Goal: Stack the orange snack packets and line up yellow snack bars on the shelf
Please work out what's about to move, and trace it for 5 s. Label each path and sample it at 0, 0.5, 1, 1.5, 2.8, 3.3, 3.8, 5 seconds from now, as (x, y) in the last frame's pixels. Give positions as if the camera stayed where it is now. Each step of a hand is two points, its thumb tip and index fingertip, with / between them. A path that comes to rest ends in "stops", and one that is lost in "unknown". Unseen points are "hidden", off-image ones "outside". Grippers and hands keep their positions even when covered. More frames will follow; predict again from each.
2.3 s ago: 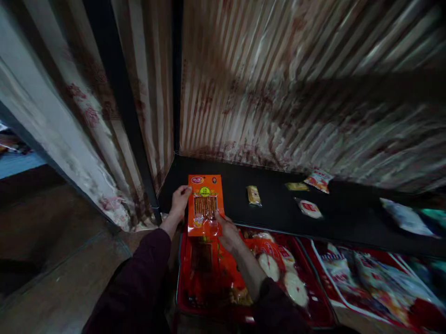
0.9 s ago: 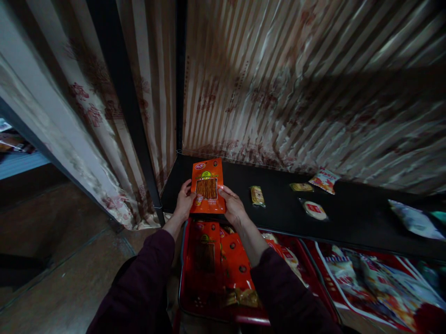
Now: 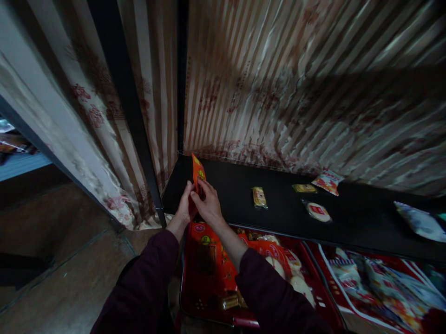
orange snack packet: (199, 181) (200, 183) (198, 188) (197, 184) (202, 177) (200, 170) (197, 161) (193, 160)
left hand: (191, 182)/(203, 182) (194, 186)/(199, 185) (189, 185)/(198, 184) (183, 181)/(198, 181) (195, 184)/(197, 178) (190, 178)/(190, 172) (187, 172)/(186, 167) unknown
right hand: (194, 193)/(197, 181) (193, 197)/(193, 184) (207, 198)/(204, 187) (198, 193)/(203, 184) (208, 178)/(207, 178) (205, 172)/(206, 172) (203, 164)/(203, 163) (199, 165)/(201, 160)

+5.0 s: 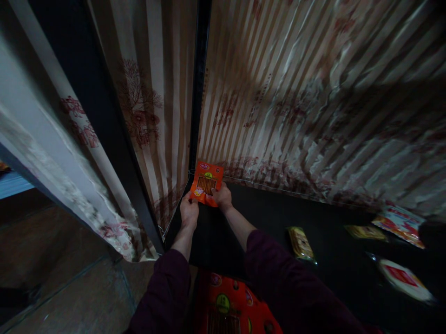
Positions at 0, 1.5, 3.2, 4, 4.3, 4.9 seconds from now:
orange snack packet: (222, 315) (222, 315) (223, 321) (236, 301) (227, 271) (226, 258)
right hand: (213, 190)/(215, 183) (220, 208)/(217, 200) (244, 326)/(238, 318) (272, 309)/(266, 302) (257, 288)/(255, 280) (253, 321)/(253, 302)

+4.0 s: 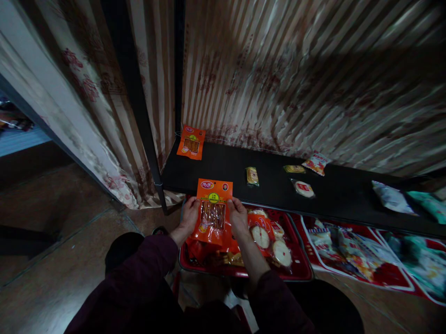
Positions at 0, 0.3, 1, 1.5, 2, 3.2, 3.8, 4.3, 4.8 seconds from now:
orange snack packet: (212, 212) (207, 198) (206, 190) (210, 184) (211, 180) (202, 185) (202, 189) (204, 188) (204, 186)
left hand: (200, 201)/(201, 203) (194, 190)/(194, 193) (192, 184)/(191, 183) (200, 190)/(190, 175) (199, 190)/(202, 178) unknown
right hand: (228, 200)/(226, 200) (222, 193)/(222, 192) (217, 202)/(218, 198) (220, 197)/(222, 190) (219, 193)/(219, 183) (190, 204)/(194, 191) (208, 200)/(207, 186) (201, 200)/(210, 186) (193, 203)/(209, 184)

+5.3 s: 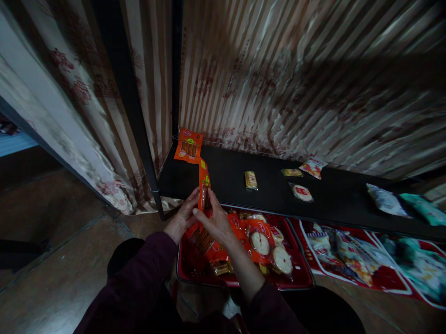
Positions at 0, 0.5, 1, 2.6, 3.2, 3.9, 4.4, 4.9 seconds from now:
orange snack packet: (203, 190) (212, 190) (212, 190) (200, 158) (193, 146) stops
left hand: (203, 197)/(204, 188) (210, 199)/(209, 186) (204, 195)/(203, 182) (189, 164)/(188, 154) (186, 158)/(186, 150) (181, 159)/(183, 151) stops
right hand: (194, 210)/(208, 188) (206, 205)/(209, 188) (213, 199)/(210, 193) unknown

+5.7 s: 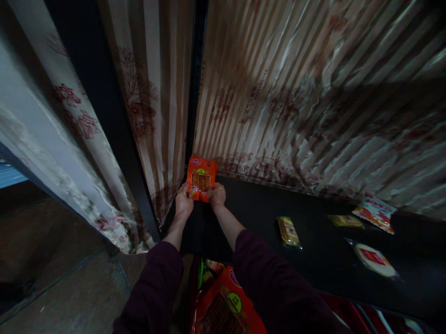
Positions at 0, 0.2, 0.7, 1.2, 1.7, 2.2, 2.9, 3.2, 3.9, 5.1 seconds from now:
left hand: (190, 193)/(191, 183) (190, 194)/(191, 182) (190, 194)/(192, 183) (188, 194)/(189, 183) (190, 195)/(192, 182) (191, 196)/(194, 186) (211, 242)/(223, 242) (232, 302)/(244, 300) (220, 313)/(218, 288) (223, 303)/(230, 301)
right hand: (213, 187)/(211, 186) (214, 188)/(213, 185) (211, 189)/(212, 184) (210, 191)/(210, 185) (210, 191)/(211, 185) (202, 194)/(209, 184) (241, 247)/(234, 232) (254, 302)/(242, 283) (253, 333)/(245, 308) (261, 332)/(264, 302)

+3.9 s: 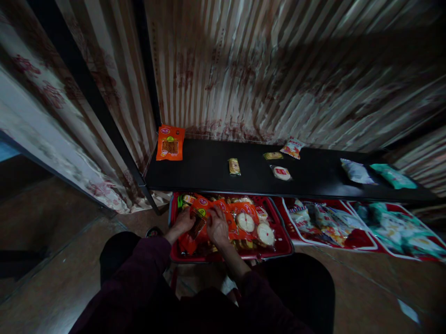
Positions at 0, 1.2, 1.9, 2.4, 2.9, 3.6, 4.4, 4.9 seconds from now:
orange snack packet: (197, 225) (200, 225) (207, 220) (208, 212) (203, 203) (206, 192) (203, 187) (199, 192)
left hand: (193, 218)/(193, 208) (194, 211)/(199, 210) (199, 206)/(200, 206) (199, 203)/(199, 201) (191, 195)/(190, 193) (196, 206)/(196, 188) (197, 203)/(194, 183) (194, 200)/(193, 184)
right hand: (211, 219)/(208, 211) (216, 217)/(219, 205) (222, 213)/(222, 209) (221, 211)/(218, 210) (212, 213)/(210, 212) (214, 206)/(215, 201) (209, 202)/(209, 194) (195, 205)/(192, 195)

